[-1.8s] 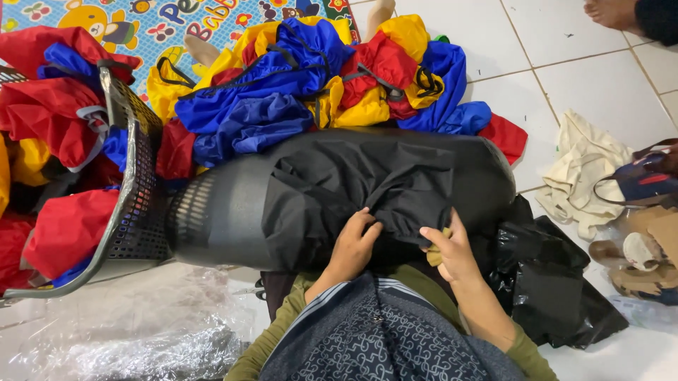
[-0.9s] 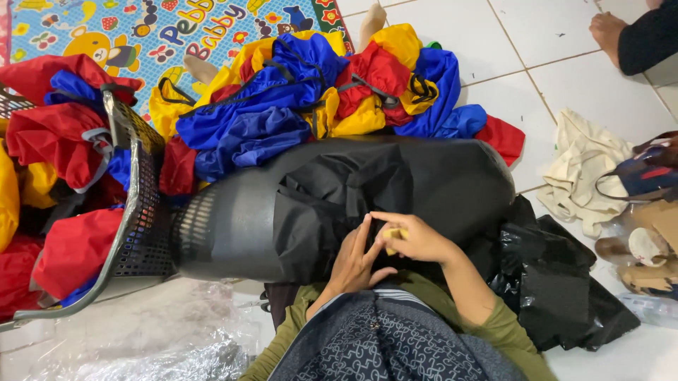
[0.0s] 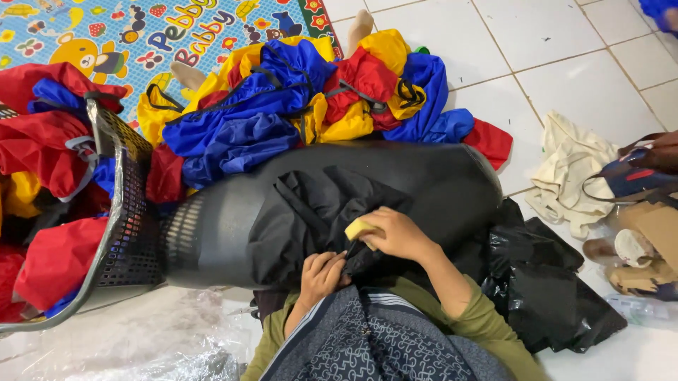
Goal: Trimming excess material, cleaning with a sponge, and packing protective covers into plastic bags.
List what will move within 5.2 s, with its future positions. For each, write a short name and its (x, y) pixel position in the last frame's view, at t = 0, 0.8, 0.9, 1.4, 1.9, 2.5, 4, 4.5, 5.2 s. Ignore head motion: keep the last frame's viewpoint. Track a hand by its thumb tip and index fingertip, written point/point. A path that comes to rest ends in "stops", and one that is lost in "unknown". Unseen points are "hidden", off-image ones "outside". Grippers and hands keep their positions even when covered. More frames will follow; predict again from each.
black fabric cover: (323, 220) (296, 231) (293, 227) (288, 225) (291, 222) (346, 207) (358, 220) (357, 219) (375, 215)
yellow sponge: (360, 230) (310, 263) (288, 251) (263, 278) (291, 260) (402, 223) (347, 194) (366, 206) (380, 270)
left hand: (349, 273)/(346, 263) (268, 272)/(273, 262) (261, 277)/(259, 266) (267, 273)/(236, 251) (274, 263)/(256, 261) (348, 255)/(356, 243) (363, 265)/(371, 258) (359, 263)/(371, 254) (369, 260)/(376, 248)
right hand: (364, 233)/(361, 217) (310, 263)/(310, 249) (289, 254)/(292, 245) (260, 282)/(274, 264) (293, 257)/(305, 243) (405, 225)/(398, 213) (347, 203)/(364, 203) (365, 209)/(385, 212) (379, 265)/(382, 256)

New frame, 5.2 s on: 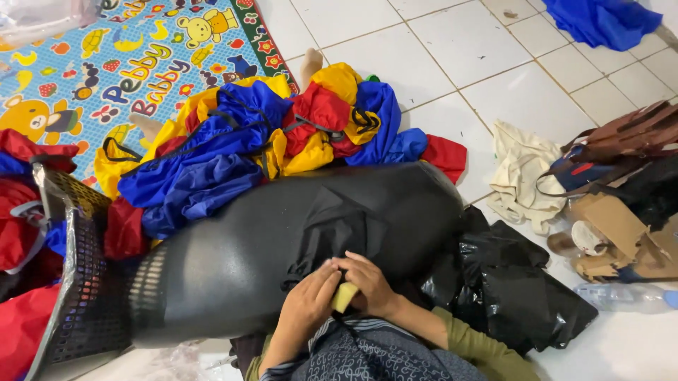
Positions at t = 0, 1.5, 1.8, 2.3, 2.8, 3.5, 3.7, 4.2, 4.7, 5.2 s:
black fabric cover: (334, 241) (303, 257) (304, 257) (281, 261) (286, 261) (282, 264) (280, 266) (282, 259) (358, 221) (359, 220)
yellow sponge: (344, 296) (339, 254) (334, 246) (293, 263) (266, 277) (216, 369) stops
clear plastic bag: hidden hidden hidden hidden hidden hidden outside outside (243, 273) (258, 263)
left hand: (334, 288)/(338, 274) (288, 276)/(276, 265) (334, 279)/(307, 241) (319, 289)/(286, 247) (262, 283)/(259, 277) outside outside (167, 358)/(120, 375) (255, 347)/(273, 320) (227, 234)/(184, 225)
right hand: (341, 292)/(346, 281) (333, 258)/(345, 256) (334, 257)/(337, 238) (298, 259)/(291, 255) (294, 253)/(288, 230) (285, 262)/(284, 231) (285, 262)/(284, 232) (286, 259)/(291, 222) (361, 218)/(381, 202) (363, 214)/(383, 201)

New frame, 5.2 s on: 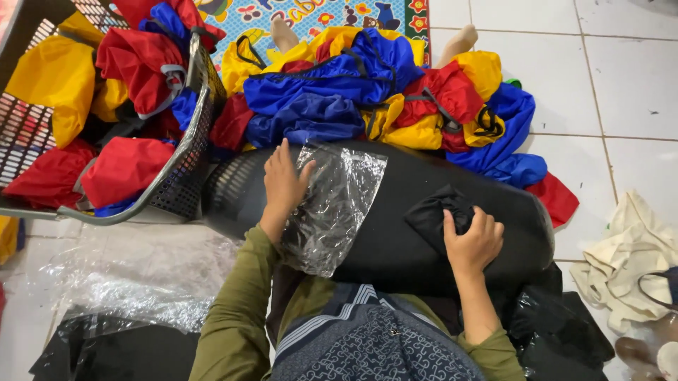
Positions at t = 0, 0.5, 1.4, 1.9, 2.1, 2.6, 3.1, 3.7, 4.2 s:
black fabric cover: (440, 217) (469, 222) (425, 210) (402, 231) (376, 232) (359, 230) (331, 237) (338, 239) (362, 306)
clear plastic bag: (331, 208) (339, 216) (353, 221) (345, 227) (340, 231) (344, 231) (339, 236) (339, 241) (369, 306)
left hand: (317, 169)/(286, 143) (363, 205)/(363, 174) (382, 259)/(393, 218) (383, 258)/(386, 210) (384, 269)/(380, 224) (389, 266)/(378, 221) (385, 287)/(378, 245) (360, 269)/(359, 266) (324, 255)/(337, 243)
right hand: (447, 214)/(475, 211) (480, 214)/(507, 217) (426, 214)/(450, 199) (412, 238)/(416, 215) (402, 242)/(402, 234) (429, 235)/(405, 231) (379, 215)/(368, 203) (403, 220)/(389, 198) (404, 260)/(388, 241)

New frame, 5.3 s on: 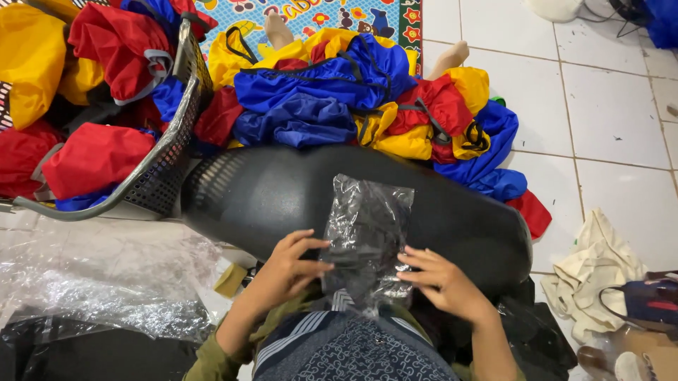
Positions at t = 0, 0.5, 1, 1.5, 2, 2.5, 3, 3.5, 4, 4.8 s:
black fabric cover: (368, 233) (370, 224) (370, 220) (369, 222) (369, 230) (366, 232) (367, 226) (370, 220) (363, 216) (363, 216)
clear plastic bag: (366, 241) (367, 242) (367, 238) (366, 241) (366, 243) (365, 244) (369, 224) (370, 220) (363, 214) (363, 212)
left hand: (317, 265)/(331, 261) (374, 226)/(376, 193) (374, 229)/(373, 197) (371, 228)/(372, 196) (312, 275)/(333, 264) (329, 276)/(330, 272) (332, 226)/(324, 218) (386, 249)/(394, 219) (375, 243)/(385, 216) (376, 241)/(382, 214)
right hand: (420, 279)/(402, 272) (367, 223)/(379, 192) (360, 223)/(375, 197) (361, 222)/(373, 197) (406, 293)/(395, 268) (396, 283)/(386, 269) (395, 237)/(391, 252) (407, 235)/(402, 236) (355, 230)/(368, 196) (357, 224)/(364, 193)

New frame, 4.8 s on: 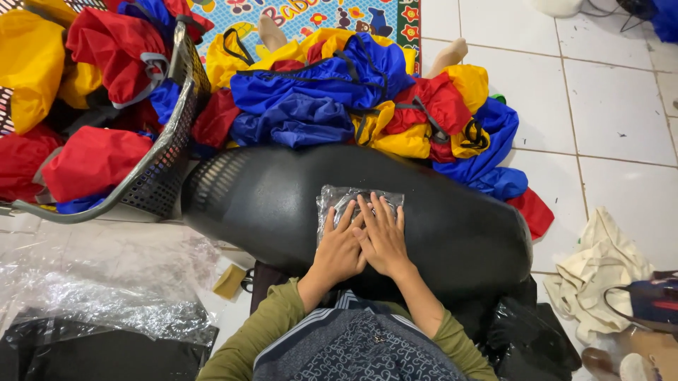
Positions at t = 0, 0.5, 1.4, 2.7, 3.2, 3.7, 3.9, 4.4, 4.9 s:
black fabric cover: (359, 220) (357, 226) (367, 254) (404, 239) (406, 240) (407, 239) (408, 237) (419, 238) (419, 237)
clear plastic bag: (359, 217) (357, 225) (367, 254) (404, 241) (406, 242) (407, 241) (408, 239) (418, 241) (419, 239)
black plastic mailer bag: hidden hidden hidden (115, 378) (117, 368) (126, 336) (144, 270) (317, 226) (317, 222)
left hand: (372, 245)/(379, 218) (371, 266)/(374, 249) (355, 291)/(377, 275) (154, 337)/(117, 348) (125, 355)/(122, 351) (69, 330)/(88, 341) (109, 264)/(121, 283) (354, 235)/(350, 206) (341, 269)/(336, 241)
right hand: (353, 228)/(360, 198) (371, 208)/(378, 180) (372, 328)/(373, 261) (418, 243)/(418, 234) (420, 244)/(421, 234) (421, 244)/(421, 232) (422, 244)/(424, 231) (425, 247)/(428, 235) (427, 244)/(430, 233)

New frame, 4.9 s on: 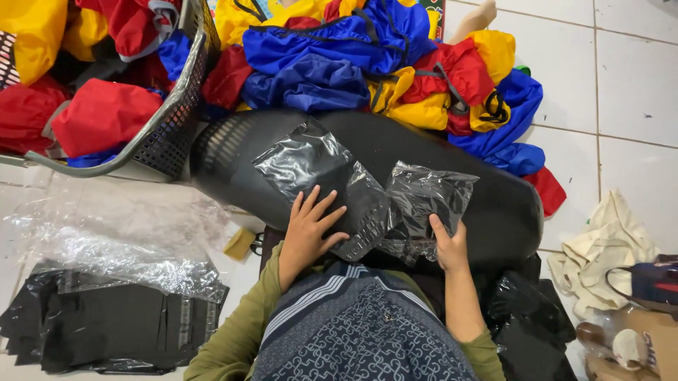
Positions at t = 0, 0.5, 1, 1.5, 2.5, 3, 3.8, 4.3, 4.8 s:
black fabric cover: (428, 208) (473, 216) (466, 225) (462, 225) (409, 240) (385, 235) (383, 231) (382, 232) (377, 225)
clear plastic bag: (428, 211) (471, 220) (466, 228) (462, 227) (410, 243) (386, 239) (381, 242) (383, 240) (376, 233)
black plastic mailer bag: (326, 188) (325, 182) (308, 198) (255, 161) (323, 188) (317, 190) (337, 179) (341, 180) (336, 170)
left hand: (349, 235)/(344, 208) (358, 231)/(354, 211) (289, 249)/(314, 234) (329, 189)/(342, 194) (370, 205)/(373, 190) (377, 212)/(375, 195) (378, 220)/(387, 204) (381, 254)/(383, 209) (368, 251)/(370, 212)
right hand: (435, 215)/(439, 205) (494, 226)/(522, 204) (475, 233)/(500, 209) (470, 233)/(492, 211) (432, 234)/(437, 212) (402, 228)/(401, 207) (390, 217)/(410, 213) (362, 277)/(363, 243) (354, 253)/(357, 226)

